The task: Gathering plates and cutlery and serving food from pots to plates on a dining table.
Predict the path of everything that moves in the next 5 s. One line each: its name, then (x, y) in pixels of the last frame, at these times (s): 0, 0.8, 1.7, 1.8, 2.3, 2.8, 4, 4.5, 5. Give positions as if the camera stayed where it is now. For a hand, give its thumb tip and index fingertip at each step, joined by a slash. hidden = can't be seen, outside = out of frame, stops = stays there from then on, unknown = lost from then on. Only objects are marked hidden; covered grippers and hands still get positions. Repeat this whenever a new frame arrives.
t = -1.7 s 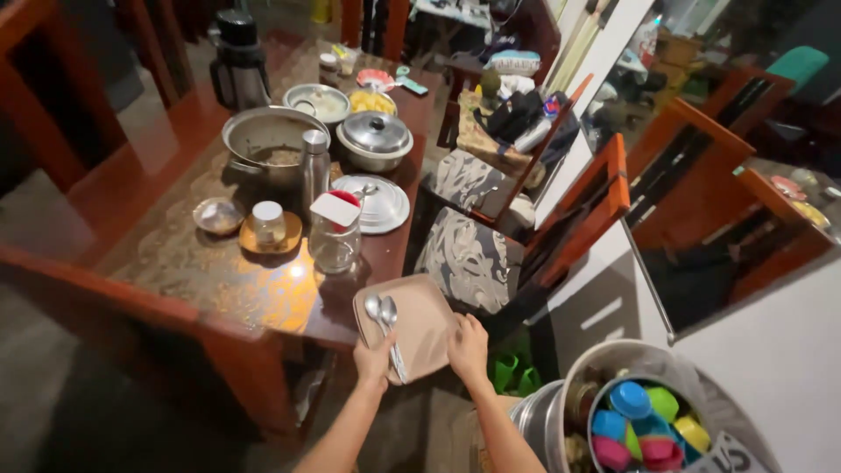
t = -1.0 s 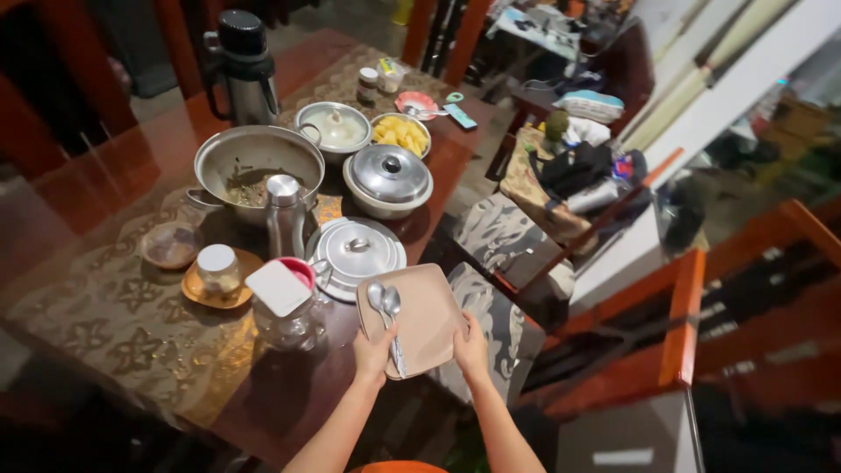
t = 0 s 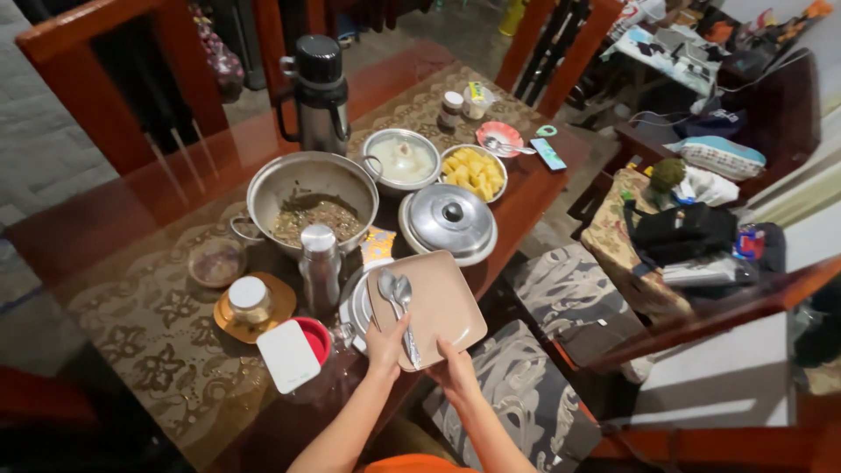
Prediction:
beige square plate: (427, 307) (430, 229) (455, 136) (449, 130) (441, 107) (405, 105) (387, 122) (398, 104) (421, 117)
pair of metal spoons: (399, 309) (411, 235) (438, 143) (432, 137) (431, 113) (396, 111) (378, 127) (386, 106) (409, 104)
left hand: (408, 315)/(393, 305) (420, 238)/(405, 231) (445, 143)/(433, 147) (439, 136)/(428, 140) (421, 127)/(408, 127) (394, 161)/(388, 157) (406, 160)/(401, 159) (415, 139)/(411, 137) (438, 116)/(418, 116)
right hand: (442, 336)/(434, 335) (470, 224)/(476, 209) (485, 150)/(478, 150) (475, 148)/(470, 147) (459, 125)/(457, 118) (416, 121)/(410, 119) (404, 131)/(403, 137) (415, 117)/(409, 111) (450, 135)/(444, 130)

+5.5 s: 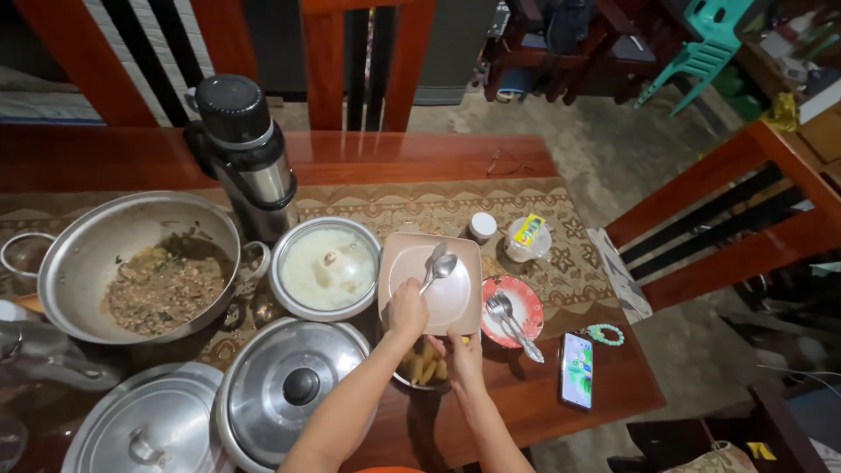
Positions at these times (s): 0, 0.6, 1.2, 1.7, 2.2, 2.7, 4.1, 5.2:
beige square plate: (430, 284) (439, 252) (432, 252) (426, 266) (441, 281) (488, 292) (554, 270) (564, 260)
beige square plate: hidden (393, 236) (417, 244) (428, 237) stops
pair of metal spoons: (435, 269) (427, 246) (416, 250) (428, 256) (446, 271) (494, 283) (557, 263) (557, 263)
clear plastic tub with yellow label: (527, 239) (527, 239) (527, 239) (527, 239) (527, 239) (527, 239) (544, 186) (233, 231)
chocolate spread jar with white lid: (480, 230) (480, 230) (480, 230) (480, 230) (480, 230) (480, 230) hidden (463, 210)
left hand: (419, 293)/(417, 290) (422, 273)/(416, 270) (413, 273)/(409, 268) (423, 280)/(419, 278) (438, 309)/(436, 294) (490, 304)/(489, 287) (543, 221)/(545, 169) (286, 259)/(221, 180)
right hand: (451, 328)/(458, 315) (455, 293)/(452, 277) (460, 274)/(454, 262) (448, 302)/(450, 285) (462, 322)/(465, 308) (513, 336)/(511, 322) (584, 286)/(607, 281) (455, 219)/(470, 188)

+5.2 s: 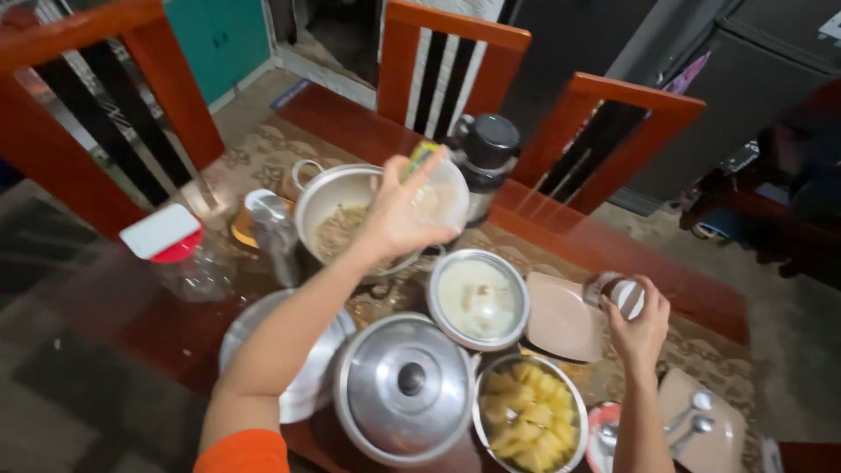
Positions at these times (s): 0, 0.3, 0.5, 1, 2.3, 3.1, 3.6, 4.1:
clear plastic tub with yellow label: (434, 192) (256, 109) (177, 107) (163, 126) (205, 168) (198, 172) hidden hidden
chocolate spread jar with white lid: (618, 296) (471, 234) (348, 184) (242, 135) (256, 170) (252, 176) stops
left hand: (447, 240)/(442, 153) (308, 169)/(286, 75) (228, 159)/(209, 83) (205, 176)/(197, 119) (233, 213)/(222, 155) (352, 205)/(356, 162) (550, 368)/(561, 342) (597, 419)/(593, 409)
right hand: (604, 300)/(638, 278) (472, 251)/(499, 219) (353, 203)/(375, 166) (236, 140)/(251, 106) (240, 176)/(231, 147) (450, 286)/(446, 281) (659, 467)/(667, 469) (613, 465)/outside

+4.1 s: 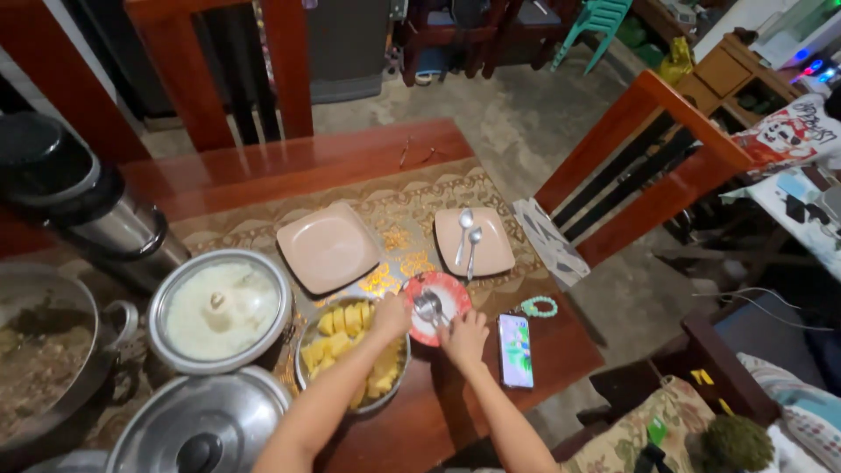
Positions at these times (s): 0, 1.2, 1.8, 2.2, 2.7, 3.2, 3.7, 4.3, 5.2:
pair of metal spoons: (468, 240) (468, 240) (468, 240) (468, 240) (468, 240) (479, 241) (476, 236) (340, 270) (122, 412)
bunch of metal forks and spoons: (435, 314) (460, 307) (450, 322) (442, 334) (447, 343) (453, 336) stops
left hand: (411, 305)/(406, 299) (407, 316)/(406, 298) (432, 315)/(427, 316) (436, 337)/(426, 332) (432, 329)/(425, 321) (430, 319)/(427, 313) (426, 311)/(425, 305) (355, 309)/(340, 292) (123, 424)/(144, 416)
right hand: (441, 327)/(453, 323) (467, 321)/(463, 325) (453, 331)/(448, 334) (453, 343)/(457, 338) (468, 286)/(470, 291) (480, 251)/(495, 246) (472, 250)/(480, 251) (361, 290)/(358, 285) (132, 451)/(132, 438)

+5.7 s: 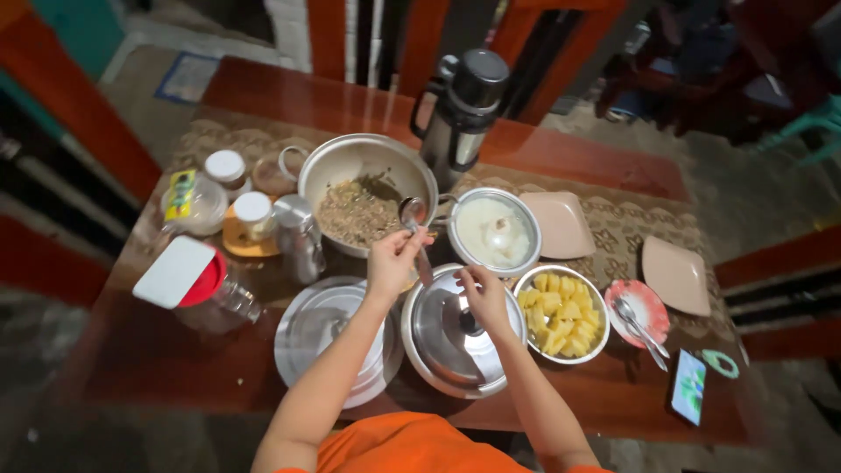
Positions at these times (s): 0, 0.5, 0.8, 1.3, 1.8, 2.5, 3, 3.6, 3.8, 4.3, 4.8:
pair of metal spoons: (417, 236) (295, 254) (195, 276) outside outside outside outside outside hidden hidden hidden
left hand: (421, 233)/(428, 239) (300, 249)/(310, 246) (210, 267)/(227, 268) outside outside outside outside outside outside outside outside
right hand: (461, 271)/(456, 273) (347, 276)/(341, 274) (238, 313)/(235, 293) outside outside outside outside outside outside outside outside

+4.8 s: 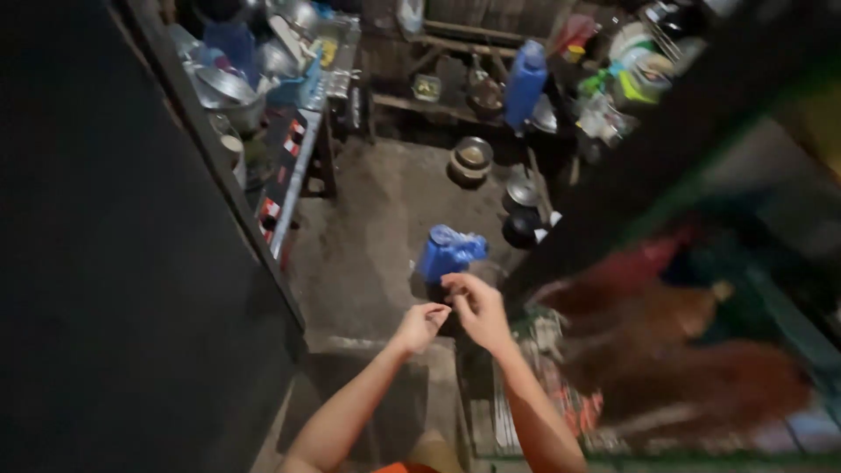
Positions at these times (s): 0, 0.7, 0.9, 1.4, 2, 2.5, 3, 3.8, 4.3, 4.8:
blue plastic rice paddle: hidden (174, 98) (174, 98) (174, 98) (174, 98) (174, 98) (167, 90) (161, 79) (160, 87) (154, 88)
metal ladle: hidden hidden hidden (153, 79) (153, 79) (153, 79) (153, 79) (156, 95) (158, 104) (159, 37)
left hand: (447, 313)/(450, 310) (353, 208)/(353, 208) (320, 193)/(318, 191) (268, 171)/(262, 166) (278, 156)/(277, 152) (261, 110)/(253, 108) (227, 90)/(218, 87) (176, 86)/(174, 90) (177, 97)/(178, 99) (172, 95)/(170, 95)
right hand: (460, 295)/(448, 281) (354, 195)/(352, 194) (320, 180)/(319, 179) (254, 134)/(257, 137) (260, 129)/(258, 129) (210, 92)/(208, 92) (161, 94)/(156, 90) (153, 61)/(154, 62) (159, 94)/(165, 97) (163, 28)/(163, 33)

